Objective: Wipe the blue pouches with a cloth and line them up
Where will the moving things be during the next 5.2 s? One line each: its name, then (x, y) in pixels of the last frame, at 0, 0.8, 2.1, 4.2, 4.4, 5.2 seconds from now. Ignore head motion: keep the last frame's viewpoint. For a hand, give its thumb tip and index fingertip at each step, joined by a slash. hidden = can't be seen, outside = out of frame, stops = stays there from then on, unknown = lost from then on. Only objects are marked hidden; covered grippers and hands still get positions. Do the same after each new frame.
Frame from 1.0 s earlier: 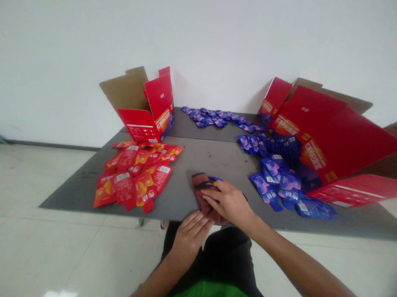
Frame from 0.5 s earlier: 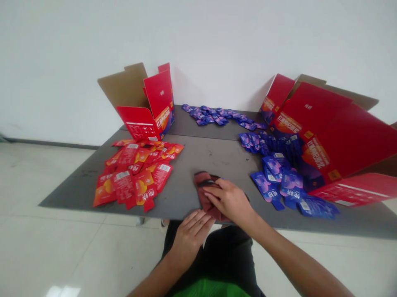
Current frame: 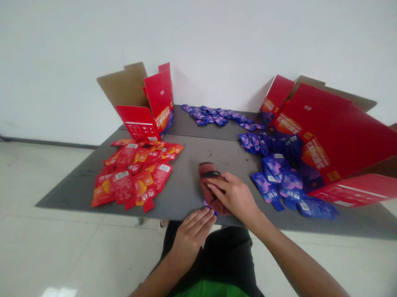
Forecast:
reddish-brown cloth with black trim: (212, 186) (243, 196) hidden hidden (251, 196) (202, 189)
blue pouch: (210, 207) (217, 192) (259, 139) hidden hidden hidden
blue pouch: hidden hidden hidden (217, 164) (214, 182) (212, 173)
left hand: (208, 229)/(216, 220) (226, 210)/(220, 195) (266, 136)/(260, 140) (223, 177)/(220, 166) (219, 206)/(216, 185) (220, 227)/(214, 211)
right hand: (212, 187)/(207, 181) (245, 193)/(241, 183) unknown

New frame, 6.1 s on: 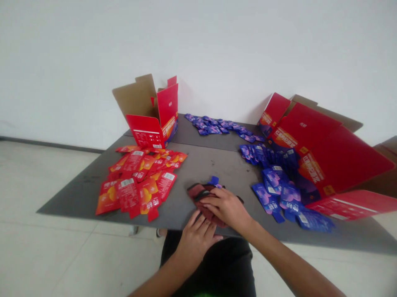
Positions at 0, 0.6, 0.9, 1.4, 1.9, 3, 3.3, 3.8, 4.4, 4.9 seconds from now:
reddish-brown cloth with black trim: (205, 200) (209, 181) (204, 202) (203, 198) (207, 186) (212, 175) (207, 184) (208, 181) (248, 204) (252, 208)
blue pouch: (213, 181) (211, 203) (216, 184) (216, 182) (211, 207) (212, 203) (212, 206) (212, 204) (215, 200) (217, 191)
left hand: (222, 236)/(218, 221) (222, 237)/(219, 219) (222, 237)/(217, 222) (222, 236)/(217, 222) (222, 236)/(218, 220) (222, 236)/(218, 220) (222, 236)/(219, 221) (222, 236)/(218, 220) (219, 184)/(212, 177) (227, 181)/(222, 183)
right hand: (207, 201)/(201, 197) (211, 184)/(206, 180) (207, 200)/(201, 196) (206, 197)/(200, 193) (208, 188)/(204, 184) (211, 178)/(207, 174) (207, 187)/(203, 182) (208, 185)/(204, 180) (251, 205)/(250, 196) (254, 209)/(252, 199)

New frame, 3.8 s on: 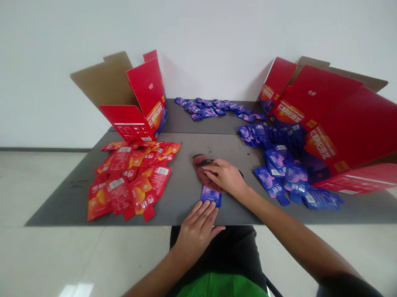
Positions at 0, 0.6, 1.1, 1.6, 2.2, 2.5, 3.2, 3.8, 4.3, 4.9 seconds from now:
reddish-brown cloth with black trim: (206, 171) (250, 192) (255, 195) (252, 194) (215, 175) (215, 188) (215, 170) (217, 169) (219, 170) (217, 181)
blue pouch: (212, 195) (215, 190) (215, 181) (222, 193) (221, 198) (221, 198) (221, 197) (221, 198) (221, 197) (217, 204)
left hand: (224, 227)/(219, 211) (217, 173)/(210, 166) (225, 169)/(220, 172) (222, 232)/(226, 216) (223, 229)/(229, 218) (222, 229)/(228, 220) (225, 228)/(230, 220) stops
right hand: (206, 174)/(201, 170) (254, 193)/(252, 183) (257, 196)/(255, 186) (254, 193)/(251, 184) (216, 179)/(211, 174) (217, 191)/(211, 185) (217, 173)/(213, 169) (217, 171)/(212, 167) (218, 170)/(214, 165) (218, 183)/(212, 178)

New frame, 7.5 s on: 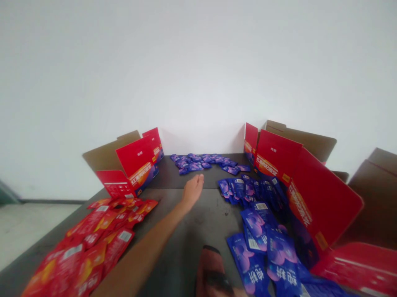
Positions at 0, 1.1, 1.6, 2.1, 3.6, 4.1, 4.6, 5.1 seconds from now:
reddish-brown cloth with black trim: hidden hidden hidden outside (175, 237) (174, 245) (166, 256) (162, 267)
blue pouch: hidden (182, 166) (190, 207) (176, 268) (169, 288) (170, 293) outside outside
left hand: (202, 176)/(203, 183) (189, 171)/(187, 169) (191, 214)/(191, 214) outside/(182, 296) outside outside outside outside

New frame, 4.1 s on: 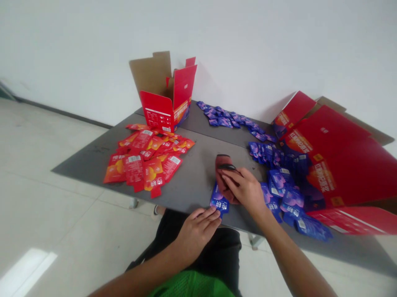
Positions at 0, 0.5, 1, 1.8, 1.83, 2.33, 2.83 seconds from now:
reddish-brown cloth with black trim: (225, 177) (220, 181) (218, 187) (225, 169) stops
blue pouch: (220, 200) (218, 205) (216, 210) (221, 196) stops
right hand: (225, 178)/(221, 171) (221, 183)/(216, 176) (219, 189)/(214, 182) (226, 171)/(223, 166) (225, 173)/(222, 168) (225, 168)/(223, 164) (226, 171)/(223, 167)

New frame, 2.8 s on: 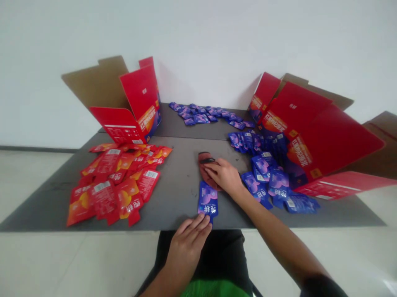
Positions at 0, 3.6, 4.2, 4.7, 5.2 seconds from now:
reddish-brown cloth with black trim: (208, 169) hidden (237, 213) (228, 203) (202, 172)
blue pouch: hidden (212, 134) (205, 187) (201, 195) (201, 198)
left hand: (205, 235)/(214, 227) (217, 140)/(210, 137) (214, 215)/(209, 192) (213, 239)/(207, 213) (203, 228)/(205, 213)

